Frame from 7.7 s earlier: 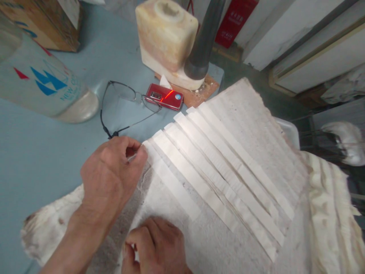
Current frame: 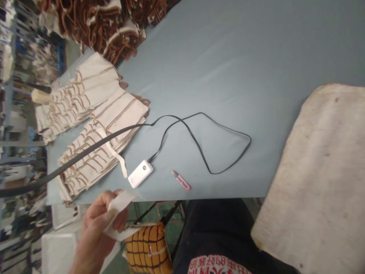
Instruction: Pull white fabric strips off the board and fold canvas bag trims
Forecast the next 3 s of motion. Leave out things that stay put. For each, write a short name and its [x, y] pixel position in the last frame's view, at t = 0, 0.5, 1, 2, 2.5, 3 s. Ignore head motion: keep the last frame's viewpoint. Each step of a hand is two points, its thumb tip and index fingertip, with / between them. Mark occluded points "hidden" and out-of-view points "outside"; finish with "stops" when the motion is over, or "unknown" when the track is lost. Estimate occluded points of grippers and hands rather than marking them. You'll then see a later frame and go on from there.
white fabric strip: [117, 212] [171, 209] [227, 206] [196, 202] [49, 184] [62, 181]

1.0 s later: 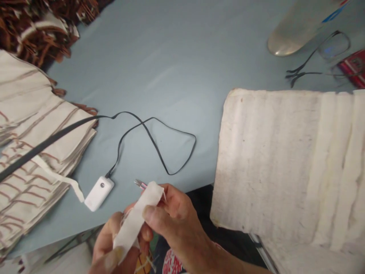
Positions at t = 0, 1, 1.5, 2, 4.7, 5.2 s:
white fabric strip: [135, 221] [117, 224] outside outside outside hidden
left hand: [123, 246]/[123, 247] [103, 243]/[103, 255] outside outside unknown
right hand: [139, 205]/[140, 208] [155, 190]/[155, 188] [159, 205]/[161, 205] [163, 193]/[167, 193] [171, 189]/[174, 190] [187, 207]/[191, 201]

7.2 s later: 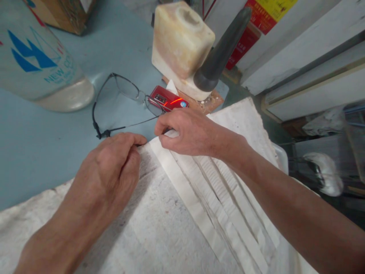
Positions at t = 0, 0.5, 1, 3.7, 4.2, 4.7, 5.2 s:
white fabric strip: [184, 191] [184, 191] [183, 196] [166, 179] [176, 188] [192, 190] [202, 196]
left hand: [134, 151]/[146, 148] [141, 148]/[147, 148] [141, 150]/[143, 153] unknown
right hand: [166, 135]/[161, 140] [165, 136]/[162, 141] [165, 141]/[161, 147] [204, 207]/[195, 203] [207, 210]/[210, 218] [213, 217]/[216, 221] [227, 236]/[226, 236]

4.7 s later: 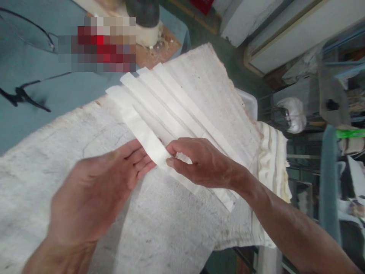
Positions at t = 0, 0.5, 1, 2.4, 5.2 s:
white fabric strip: [153, 147] [166, 152] [219, 194] hidden hidden
left hand: [123, 142]/[147, 140] [150, 169]/[156, 151] [142, 168]/[153, 159] unknown
right hand: [166, 160]/[171, 163] [172, 168]/[177, 170] [211, 201]/[218, 208] outside outside

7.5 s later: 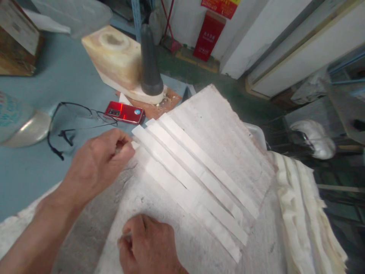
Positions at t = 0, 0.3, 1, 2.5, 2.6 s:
left hand: [132, 148]/[129, 150] [135, 148]/[132, 154] [141, 149]/[126, 158] [143, 161]/[135, 170] [144, 162]/[135, 171]

